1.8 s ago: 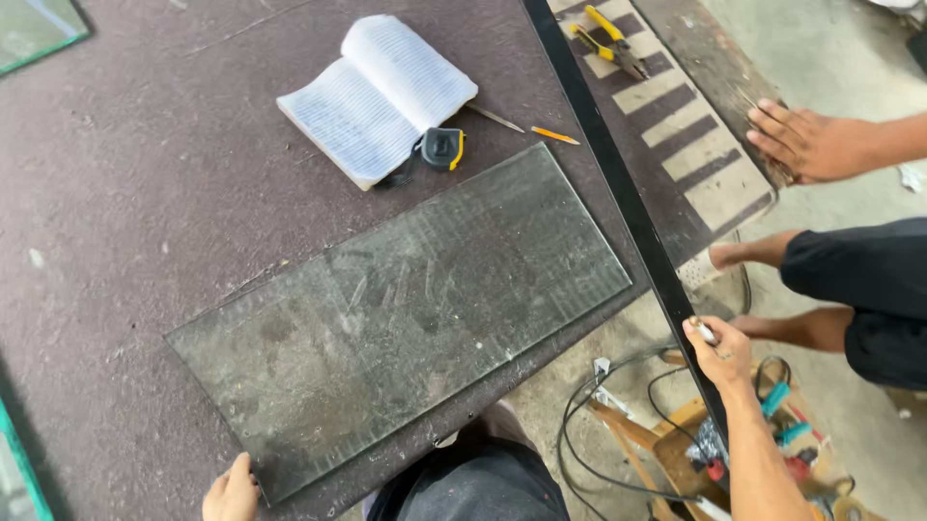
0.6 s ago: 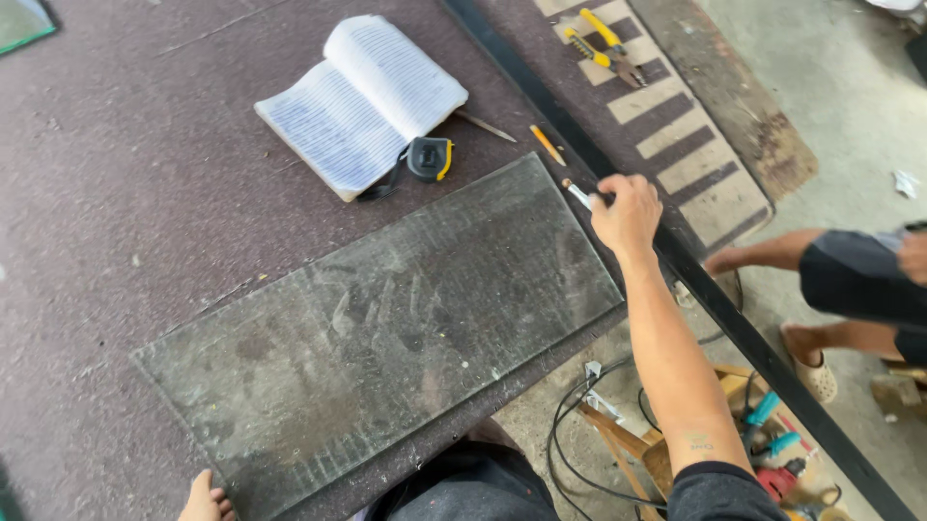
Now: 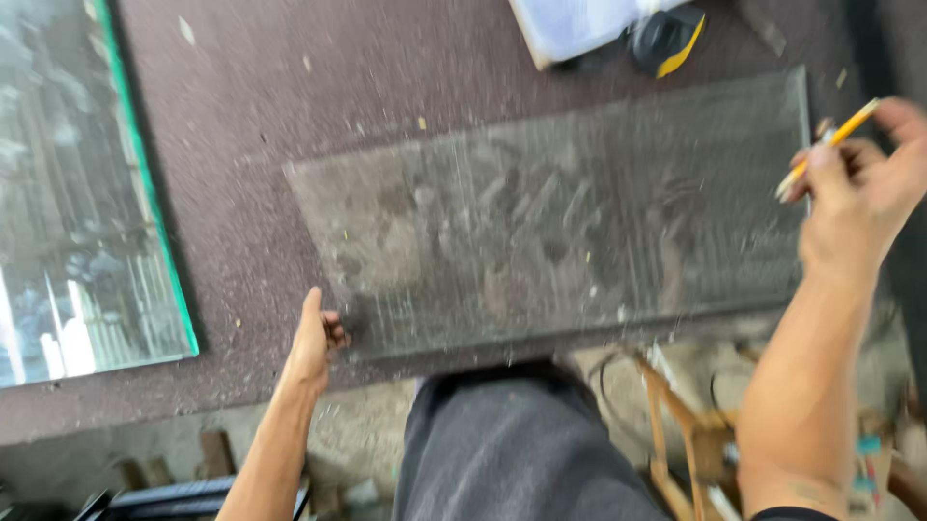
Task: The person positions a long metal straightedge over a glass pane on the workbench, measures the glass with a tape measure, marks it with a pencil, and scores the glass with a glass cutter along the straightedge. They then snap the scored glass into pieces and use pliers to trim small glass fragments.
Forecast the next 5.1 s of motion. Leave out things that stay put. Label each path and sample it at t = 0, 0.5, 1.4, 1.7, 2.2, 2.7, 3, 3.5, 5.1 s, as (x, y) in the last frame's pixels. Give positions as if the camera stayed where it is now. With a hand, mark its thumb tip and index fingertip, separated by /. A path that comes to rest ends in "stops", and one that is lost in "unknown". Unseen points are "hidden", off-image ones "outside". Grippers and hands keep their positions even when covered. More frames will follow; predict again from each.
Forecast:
white-handled glass cutter: (833, 194) (691, 293) (691, 293) (691, 293) (691, 293) (691, 293) (691, 293) (691, 293) hidden
short orange pencil: (831, 145) (500, 385) (467, 351) (466, 353) (464, 353) (473, 361) (473, 361) (473, 361) hidden
large dusty glass pane: (565, 224) (511, 246) (511, 246) (510, 244) (512, 245) (539, 236) (554, 226) (625, 224) (625, 224)
small glass offcut: hidden hidden hidden hidden hidden hidden hidden (386, 258) (377, 289)
left hand: (312, 293)/(339, 317) (291, 309)/(320, 329) (292, 309)/(319, 328) (292, 308)/(319, 328) (294, 310)/(320, 328) (375, 324)/(347, 283) (405, 314)/(377, 274) (408, 319)/(376, 279) (401, 356)/(397, 339)
right hand: (827, 149)/(873, 123) (502, 394)/(513, 398) (466, 366)/(477, 381) (463, 369)/(477, 381) (461, 367)/(474, 379) (565, 300)/(609, 267) (582, 270)/(631, 222) (534, 359)/(528, 324) (301, 236)/(317, 199)

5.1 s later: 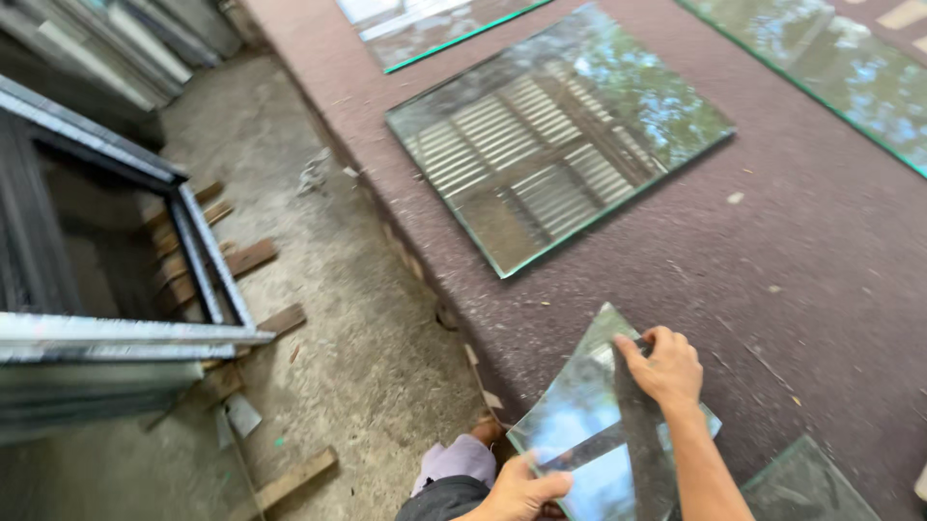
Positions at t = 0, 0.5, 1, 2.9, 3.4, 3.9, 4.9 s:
small glass offcut: (608, 427) (510, 293) (206, 152) (94, 81) hidden hidden hidden
left hand: (566, 482)/(566, 464) (445, 357)/(466, 349) (175, 196)/(190, 187) (120, 76)/(114, 81) (159, 61)/(156, 71) unknown

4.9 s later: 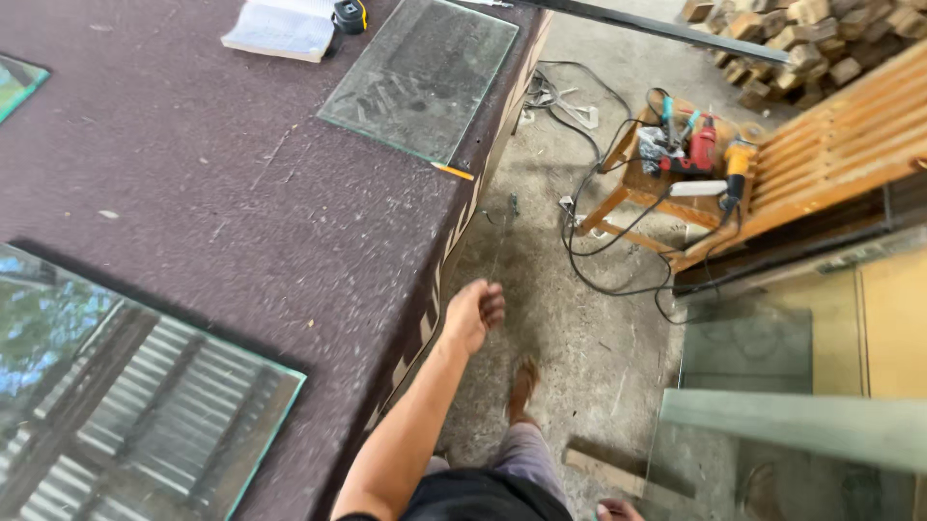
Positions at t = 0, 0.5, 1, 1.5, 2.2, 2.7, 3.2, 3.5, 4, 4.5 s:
short orange pencil: (453, 171) (454, 181) (451, 206) (422, 55) (350, 61) outside stops
large dusty glass pane: (420, 75) (420, 75) (420, 75) (440, 47) (382, 40) outside stops
black and yellow tape measure: (349, 16) (349, 16) (349, 16) (349, 16) (349, 16) (364, 21) (410, 23) (495, 114) (560, 181) (549, 124)
thin metal scribing pen: hidden outside outside outside outside outside outside (452, 63) (437, 41) outside
left hand: (485, 276)/(493, 277) (456, 198)/(468, 195) (468, 236)/(481, 235) (437, 89)/(433, 93) (357, 108)/(351, 105) (399, 9)/outside outside/(392, 13) (493, 90)/(460, 122) (562, 170)/(541, 178) (543, 109)/(535, 128)
right hand: (582, 471)/(588, 471) (633, 226)/(634, 221) (547, 114)/(540, 108) (461, 69)/(428, 51) (414, 83)/(402, 77) outside outside (478, 65)/(470, 74) (472, 46)/(470, 53) outside

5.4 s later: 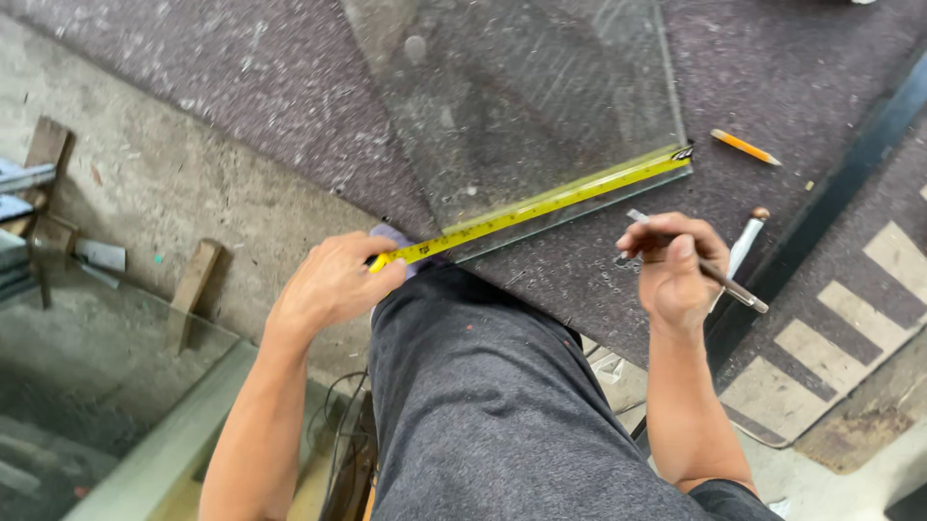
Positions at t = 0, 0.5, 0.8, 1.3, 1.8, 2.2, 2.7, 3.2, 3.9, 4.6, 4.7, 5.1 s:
black and yellow tape measure: (377, 265) (396, 269) (406, 275) (411, 280) (413, 282) (414, 283) (412, 284) (412, 286) (251, 41) outside outside outside
thin metal scribing pen: (702, 263) (551, 286) (535, 286) (535, 288) (534, 291) (539, 289) (539, 288) (539, 289) (550, 163) outside outside outside
left hand: (398, 270)/(394, 256) (417, 272)/(407, 253) (424, 276)/(413, 256) (429, 281)/(419, 260) (433, 283)/(420, 260) (433, 284)/(420, 260) (432, 285)/(419, 261) (433, 287)/(420, 263) (263, 20)/(257, 4) outside outside outside
right hand: (678, 240)/(659, 228) (507, 267)/(511, 262) (491, 264)/(499, 263) (492, 262)/(500, 263) (493, 261)/(501, 265) (496, 259)/(504, 264) (495, 261)/(502, 263) (496, 263)/(504, 266) (497, 142)/(501, 136) outside outside outside

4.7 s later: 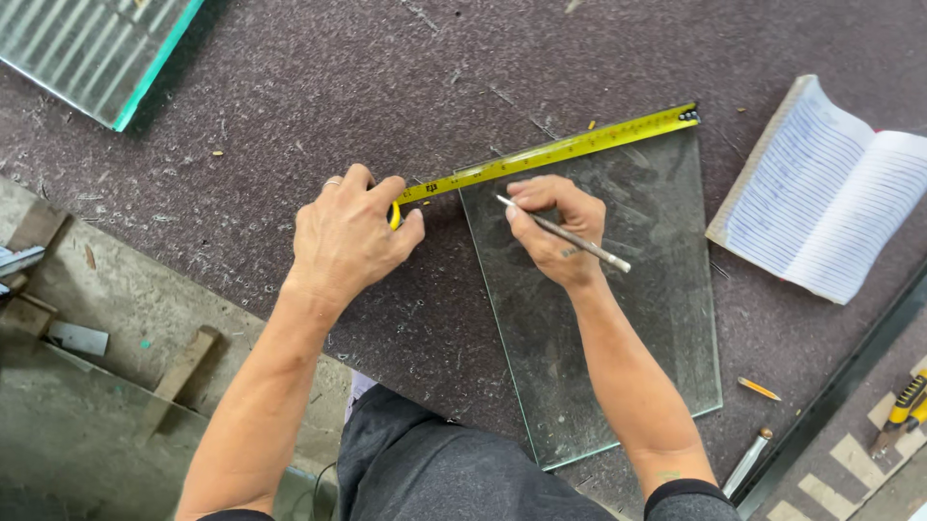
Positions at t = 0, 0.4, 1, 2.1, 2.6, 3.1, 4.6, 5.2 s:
large dusty glass pane: (594, 289) (594, 289) (594, 289) (594, 289) (594, 289) (586, 303) (483, 268) (487, 242)
black and yellow tape measure: (391, 214) (397, 225) (399, 225) (568, 438) (693, 511) (679, 492) stops
thin metal scribing pen: (565, 234) (537, 233) (536, 231) (717, 500) (707, 477) (714, 475) stops
left hand: (417, 216)/(397, 195) (422, 223)/(398, 203) (422, 224)/(398, 203) (591, 457)/(589, 413) (677, 508)/(742, 491) (704, 188)/(722, 159) (363, 319)/(339, 326) (506, 311)/(510, 258)
right hand: (514, 210)/(523, 207) (485, 205)/(497, 203) (485, 200)/(495, 203) (722, 478)/(710, 445) (692, 505)/(726, 501) (521, 376)/(584, 357) (473, 300)/(514, 248) (665, 380)/(686, 367)

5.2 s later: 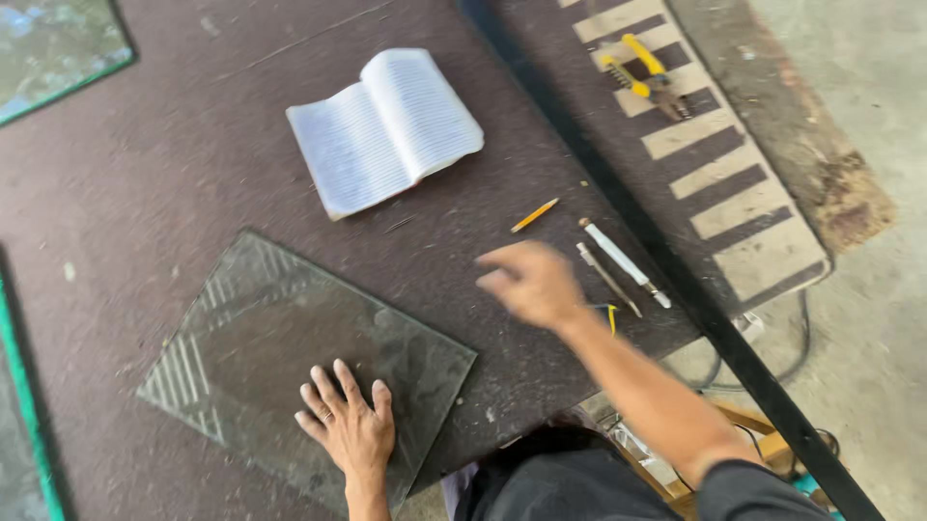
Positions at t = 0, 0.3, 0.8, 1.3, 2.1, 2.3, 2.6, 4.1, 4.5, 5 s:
long black metal straightedge: (652, 246) (634, 211) (597, 126) (326, 271) (368, 339) (367, 339) (381, 343) (320, 318) (287, 305) (336, 323)
white-handled glass cutter: (623, 260) (623, 260) (623, 260) (623, 260) (640, 259) (679, 243) (663, 314) (345, 256) (251, 210) (482, 335)
large dusty glass pane: (307, 376) (309, 370) (328, 360) (313, 370) stops
left hand: (376, 385)/(332, 364) (378, 380)/(337, 362) (384, 366)/(342, 351) (361, 337)/(294, 314) (357, 327)/(283, 306) (358, 325)/(282, 302) (360, 326)/(282, 301) (367, 321)/(293, 300) stops
right hand: (488, 287)/(488, 265) (629, 233)/(648, 203) (661, 216)/(677, 193) (504, 397)/(511, 359) (648, 282)/(667, 265) (692, 275)/(693, 267) (709, 329)/(674, 323) (330, 286)/(347, 245) (232, 236)/(246, 196) (475, 358)/(476, 324)

